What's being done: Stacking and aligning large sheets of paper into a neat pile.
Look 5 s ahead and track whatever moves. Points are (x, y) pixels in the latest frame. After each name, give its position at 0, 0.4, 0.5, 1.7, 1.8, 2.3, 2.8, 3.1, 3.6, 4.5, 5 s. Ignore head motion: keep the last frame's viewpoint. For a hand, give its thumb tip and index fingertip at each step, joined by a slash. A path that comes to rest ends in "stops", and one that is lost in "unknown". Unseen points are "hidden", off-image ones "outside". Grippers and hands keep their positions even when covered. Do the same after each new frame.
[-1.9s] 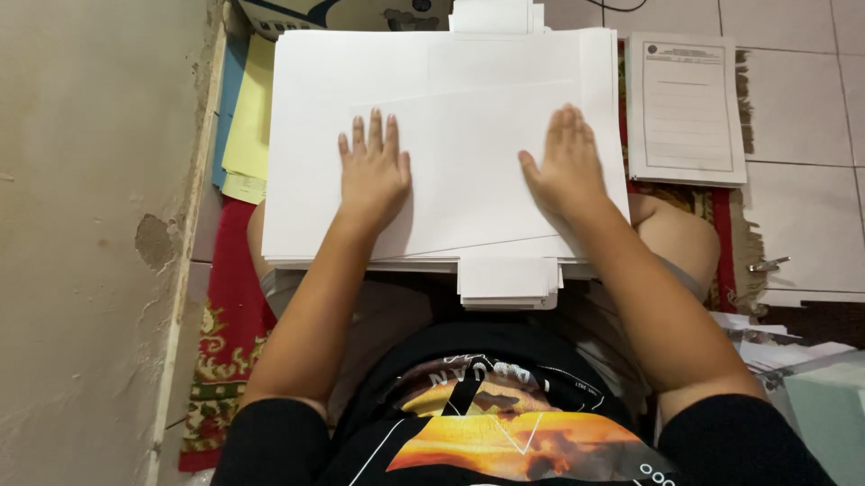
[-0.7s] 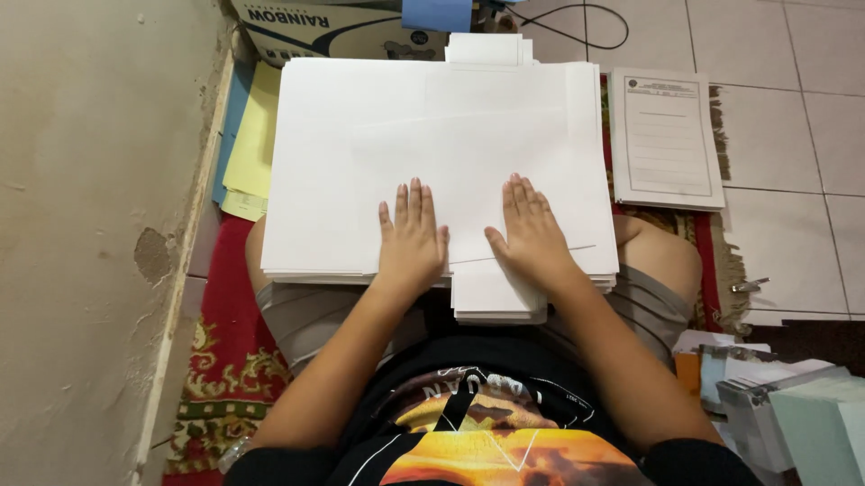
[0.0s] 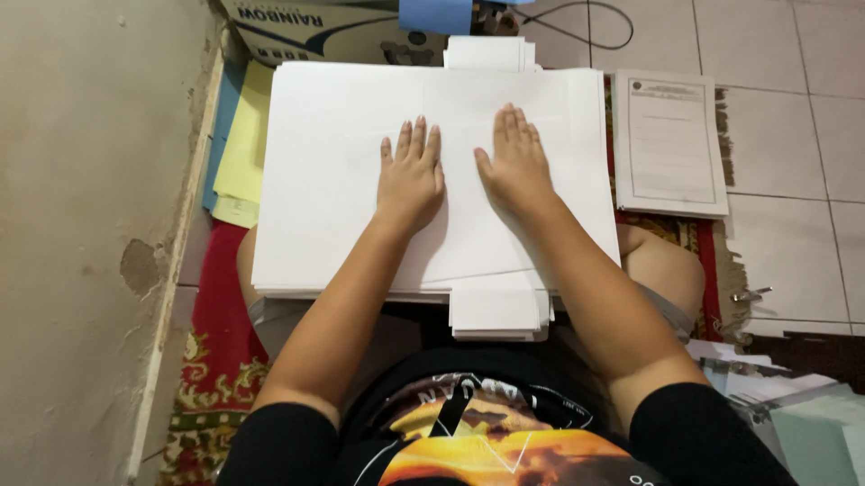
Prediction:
white printed paper folder: (457, 200) (467, 194) (462, 199) (462, 196) (462, 197) (473, 205) (631, 172) (624, 139) (679, 133) (667, 144) (678, 138)
left hand: (439, 166)/(437, 130) (406, 157)/(394, 123) (386, 159)/(370, 127) (382, 204)/(355, 166) (390, 236)/(366, 197) (402, 271)/(383, 230) (457, 225)/(492, 184) (559, 204)/(563, 202) (640, 146)/(641, 152) (588, 127)/(591, 137) (591, 148)/(598, 141)
right hand: (474, 153)/(499, 115) (506, 160)/(537, 124) (527, 182)/(557, 147) (544, 202)/(568, 163) (555, 235)/(578, 196) (589, 225)/(600, 213) (794, 248)/(731, 246) (666, 260)/(677, 232) (658, 263)/(661, 244) (684, 201)/(683, 206) (703, 208)/(702, 211)

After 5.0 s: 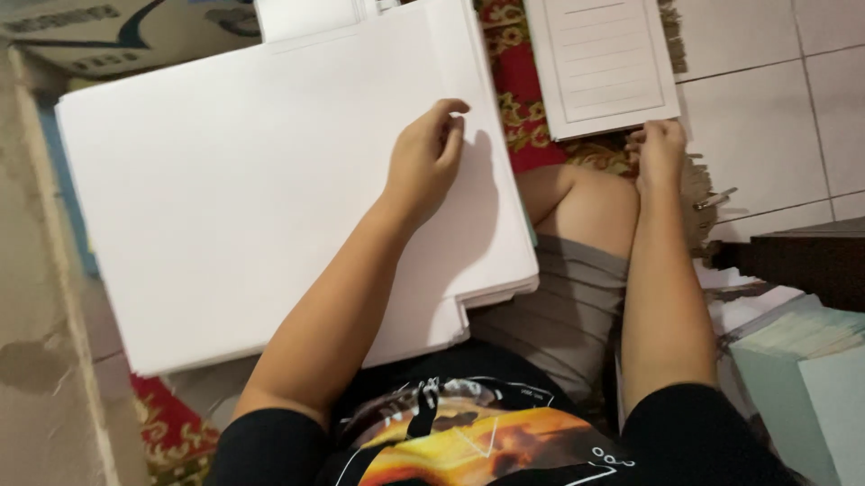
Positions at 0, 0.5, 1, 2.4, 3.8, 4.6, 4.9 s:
white printed paper folder: (604, 40) (567, 70) stops
white printed paper folder: (297, 189) (320, 178) (327, 182) (325, 156) (322, 158) (321, 153) (310, 162)
left hand: (458, 125)/(467, 110) (350, 294)/(360, 264) (360, 359)/(344, 280) (335, 294)/(342, 266) (345, 300)/(336, 266) (388, 292)/(393, 260) (361, 312)/(370, 282)
right hand: (649, 119)/(650, 121) (420, 336)/(409, 322) (397, 346)/(394, 312) (374, 262)/(356, 217) (398, 257)/(394, 207) (468, 242)/(480, 195) (504, 262)/(506, 213)

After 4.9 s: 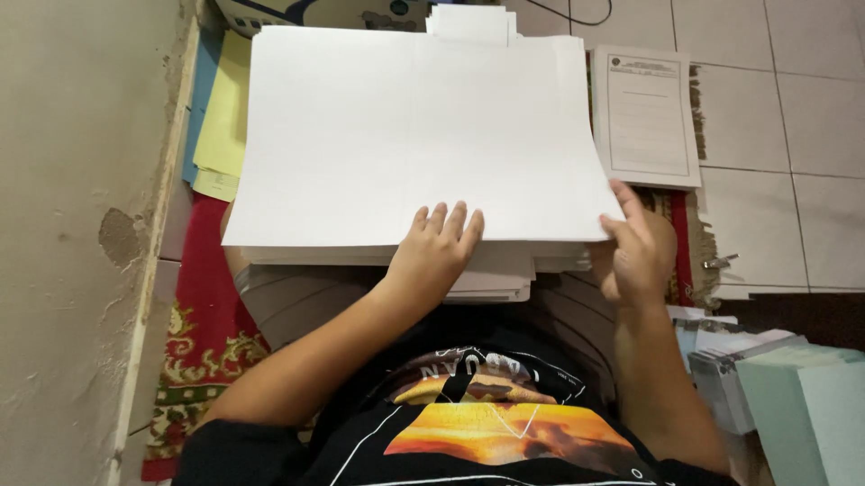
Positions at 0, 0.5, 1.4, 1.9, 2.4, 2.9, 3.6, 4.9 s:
white printed paper folder: (419, 135) (353, 137) (348, 139) (345, 140) (349, 131) (351, 134) (351, 137) (389, 134)
left hand: (458, 245)/(480, 216) (456, 240)/(470, 215) (457, 247)/(481, 224) (458, 249)/(479, 226) (463, 247)/(477, 221) (461, 250)/(478, 221) (454, 249)/(479, 224) (438, 237)/(485, 224)
right hand: (597, 218)/(607, 182) (469, 257)/(484, 214) (482, 190)/(496, 150) (481, 152)/(497, 119) (485, 128)/(499, 90) (482, 162)/(496, 120) (480, 92)/(499, 58) (595, 97)/(572, 85)

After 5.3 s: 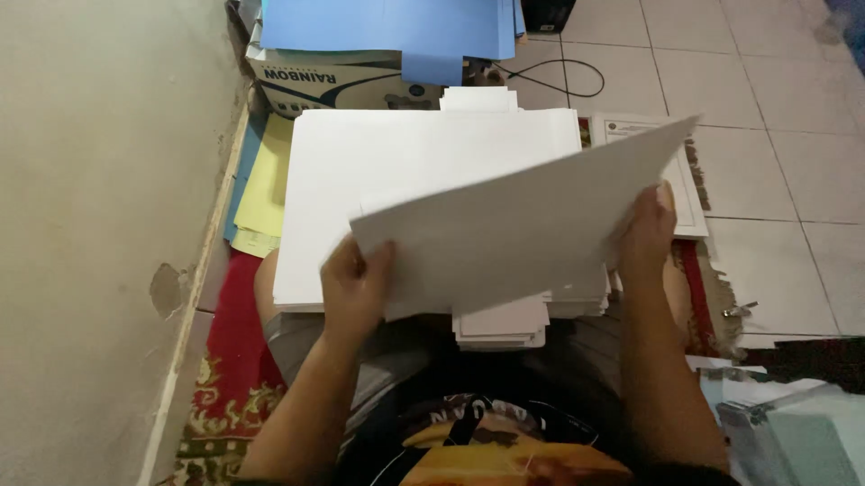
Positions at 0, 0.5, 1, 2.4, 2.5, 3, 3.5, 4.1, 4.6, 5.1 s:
white printed paper folder: (507, 229) (457, 212) (460, 211) (456, 214) (461, 210) (463, 212) (460, 214) (456, 211) stops
left hand: (382, 248)/(382, 236) (373, 185)/(357, 153) (415, 191)/(411, 167) (409, 191)/(391, 162) (407, 190)/(387, 162) (457, 178)/(460, 154) (396, 180)/(381, 153) (437, 239)/(437, 206) (437, 166)/(423, 138) (411, 138)/(389, 110)
right hand: (641, 171)/(637, 185) (536, 212)/(549, 186) (428, 209)/(445, 174) (490, 179)/(516, 150) (506, 200)/(530, 171) (476, 190)/(495, 158) (504, 180)/(527, 150) (486, 233)/(511, 200) (461, 170)/(472, 136) (471, 124)/(491, 88)

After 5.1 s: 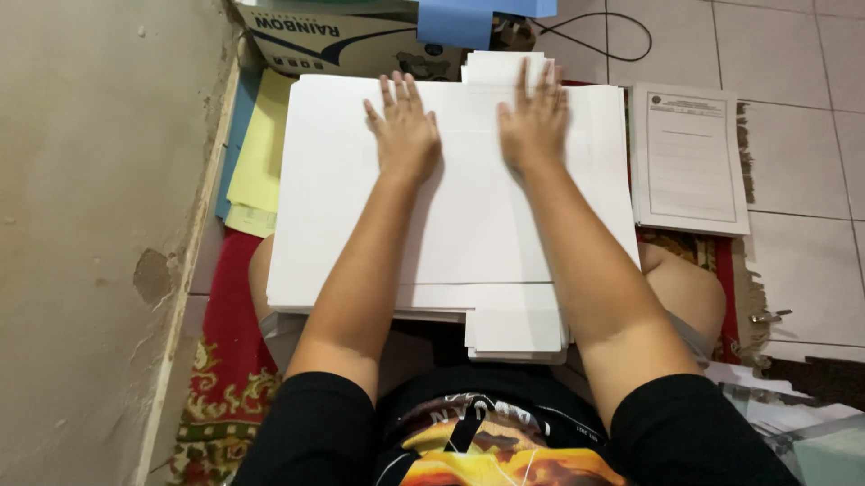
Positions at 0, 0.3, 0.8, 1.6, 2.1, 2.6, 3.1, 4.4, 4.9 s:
left hand: (430, 115)/(404, 78) (384, 136)/(348, 98) (464, 239)/(452, 200) (453, 163)/(444, 129) (441, 155)/(439, 123) (398, 167)/(379, 133) (398, 167)/(380, 133) (424, 146)/(409, 112) (413, 147)/(402, 112)
right hand: (503, 101)/(530, 56) (560, 125)/(583, 82) (481, 250)/(483, 206) (488, 182)/(503, 136) (509, 156)/(529, 118) (559, 231)/(582, 192) (445, 177)/(468, 138) (551, 186)/(578, 147) (418, 176)/(419, 134)

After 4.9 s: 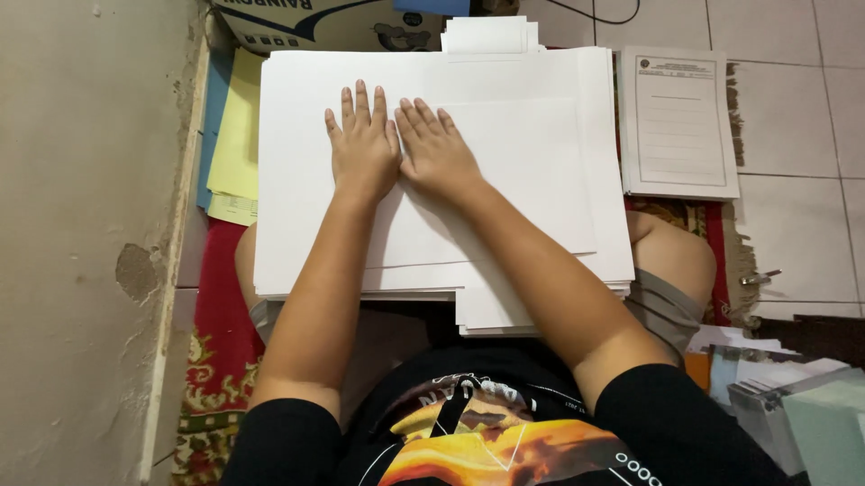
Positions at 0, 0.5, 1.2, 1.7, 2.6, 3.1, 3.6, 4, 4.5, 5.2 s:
white printed paper folder: (470, 180) (468, 179) (462, 176) (461, 181) (471, 185) (561, 150) (677, 100) (735, 97) (670, 122) (669, 123)
left hand: (391, 123)/(378, 87) (393, 132)/(375, 98) (398, 163)/(357, 132) (451, 141)/(443, 105) (400, 250)/(390, 211) (471, 217)/(508, 181) (647, 133)/(654, 130) (587, 114)/(604, 113) (574, 131)/(595, 119) (575, 132)/(595, 121)
right hand: (399, 153)/(397, 110) (546, 179)/(568, 139) (541, 172)/(567, 132) (469, 144)/(486, 102) (608, 199)/(627, 177) (732, 207)/(680, 182) (659, 235)/(661, 264) (707, 194)/(718, 198) (675, 179)/(685, 178) (672, 182)/(675, 189)

